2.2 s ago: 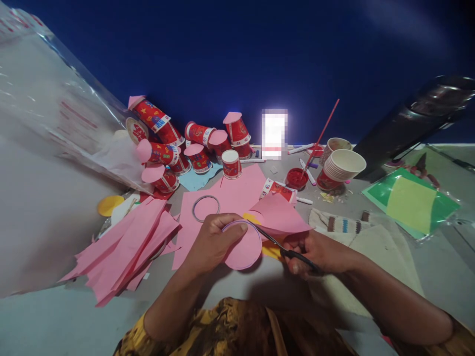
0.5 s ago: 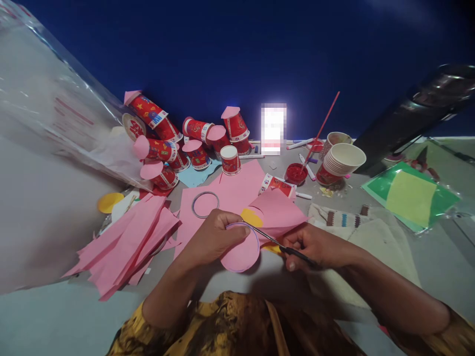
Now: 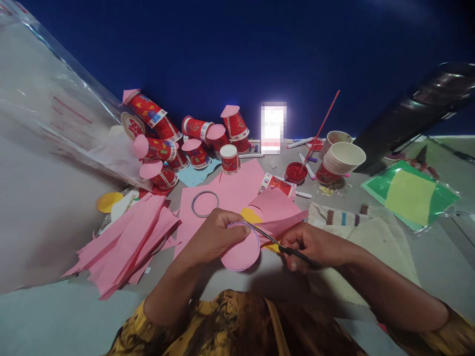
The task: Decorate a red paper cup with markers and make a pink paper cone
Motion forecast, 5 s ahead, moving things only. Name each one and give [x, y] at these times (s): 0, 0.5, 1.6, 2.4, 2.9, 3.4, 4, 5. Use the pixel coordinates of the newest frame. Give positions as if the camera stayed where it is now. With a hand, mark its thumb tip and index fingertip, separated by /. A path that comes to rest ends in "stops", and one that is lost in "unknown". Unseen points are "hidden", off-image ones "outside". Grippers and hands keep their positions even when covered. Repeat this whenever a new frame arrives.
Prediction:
black-handled scissors: [278, 245] [279, 245] [280, 246] [280, 247] [280, 248] [281, 247] [297, 238] [338, 204]
pink paper circle: [240, 246] [241, 245] [241, 249] [241, 251] [241, 250] [240, 249] [251, 258] [255, 228]
pink paper sheet with round cutouts: [276, 210] [277, 210] [277, 210] [277, 210] [277, 210] [277, 210] [273, 250] [273, 250]
left hand: [251, 230]/[237, 241] [252, 227]/[242, 239] [253, 234]/[237, 245] [252, 237]/[238, 245] [252, 237]/[237, 245] [252, 236]/[238, 245] [258, 245]/[261, 255] [259, 208]/[247, 214]
right hand: [283, 274]/[292, 266] [284, 270]/[291, 265] [281, 273]/[293, 267] [281, 275]/[295, 267] [281, 274]/[297, 265] [280, 272]/[299, 262] [329, 278]/[311, 270] [318, 228]/[303, 197]

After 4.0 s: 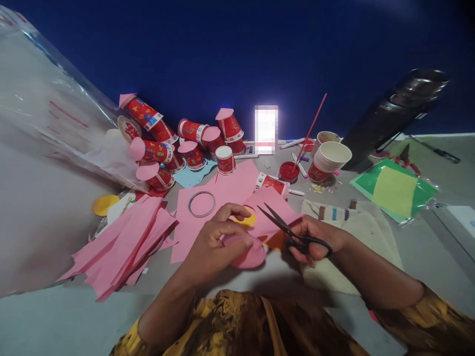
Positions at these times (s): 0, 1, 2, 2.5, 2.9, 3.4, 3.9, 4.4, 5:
black-handled scissors: [289, 231] [325, 197] [303, 192] [284, 204] [273, 209] [269, 216] stops
pink paper circle: [246, 251] [249, 222] [273, 209] [258, 215] [248, 210] [244, 206] stops
left hand: [252, 238]/[255, 248] [252, 203]/[242, 210] [267, 203]/[259, 210] [262, 209]/[260, 207] [253, 200]/[249, 199] [249, 196]/[241, 196] stops
right hand: [315, 264]/[302, 262] [306, 219]/[294, 193] [281, 205]/[288, 197] [268, 221]/[275, 215] [266, 225]/[269, 230] [269, 226]/[271, 236] [265, 227]/[273, 234] [263, 231]/[273, 234] [261, 233]/[273, 234]

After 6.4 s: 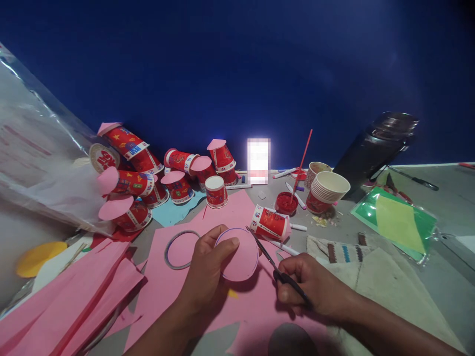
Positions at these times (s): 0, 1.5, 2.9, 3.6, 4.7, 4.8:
black-handled scissors: [275, 268] [291, 246] [301, 229] [276, 264] stops
pink paper circle: [237, 255] [261, 264] [266, 263] [243, 255] stops
left hand: [245, 238]/[238, 237] [264, 250]/[261, 252] [280, 275]/[275, 262] [252, 244]/[249, 241] stops
right hand: [269, 302]/[286, 300] [273, 278]/[280, 263] [287, 251]/[288, 250] [275, 288]/[278, 292] [268, 300]/[280, 296] [268, 299]/[280, 293]

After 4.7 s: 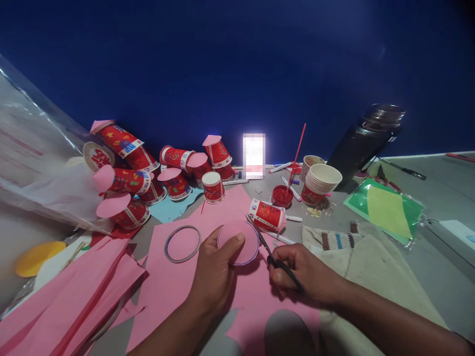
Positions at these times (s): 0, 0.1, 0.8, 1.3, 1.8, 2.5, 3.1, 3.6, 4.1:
black-handled scissors: [270, 254] [270, 254] [270, 254] [289, 234] [288, 231] [282, 233] [285, 238] [284, 246] [272, 254]
pink paper circle: [238, 243] [238, 243] [239, 243] [259, 264] [263, 262] [252, 249] [251, 248] [262, 270] [243, 247]
left hand: [247, 233]/[245, 231] [248, 232]/[244, 232] [248, 233]/[243, 229] [269, 256]/[265, 256] [272, 255]/[268, 250] [253, 237]/[251, 245] [250, 233]/[245, 235] [276, 271]/[271, 262] [253, 237]/[248, 235]
right hand: [264, 285]/[276, 282] [264, 284]/[276, 280] [263, 281]/[275, 281] [270, 264]/[275, 247] [271, 261]/[279, 249] [269, 251]/[282, 256] [269, 272]/[269, 252] [275, 270]/[279, 258] [270, 278]/[275, 282]

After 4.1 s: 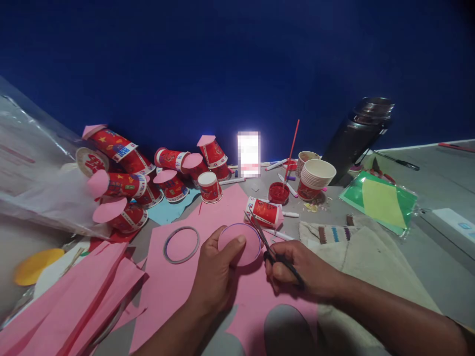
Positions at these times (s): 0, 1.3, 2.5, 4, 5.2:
black-handled scissors: [269, 250] [268, 251] [268, 253] [269, 260] [274, 264]
pink paper circle: [240, 245] [236, 245] [236, 246] [247, 242] [258, 248]
left hand: [249, 235]/[244, 233] [248, 235]/[244, 234] [248, 237]/[245, 235] [248, 239]/[252, 240] [271, 252]/[267, 251]
right hand: [267, 273]/[273, 278] [261, 278]/[276, 278] [261, 279]/[277, 279] [266, 264]/[268, 271] [270, 253]/[271, 250]

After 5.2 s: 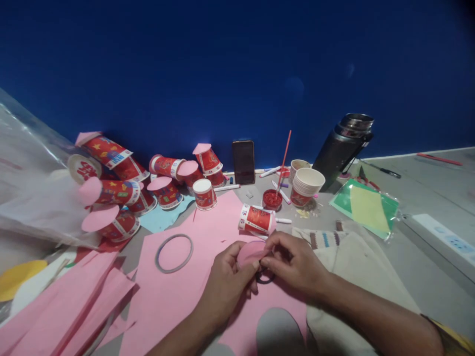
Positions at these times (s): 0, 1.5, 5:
pink paper circle: [252, 255] [259, 262] [261, 274]
left hand: [264, 259]/[260, 258] [265, 263]/[266, 267] [262, 280]/[260, 287]
right hand: [263, 260]/[264, 256] [265, 260]/[268, 264] [271, 282]/[255, 269]

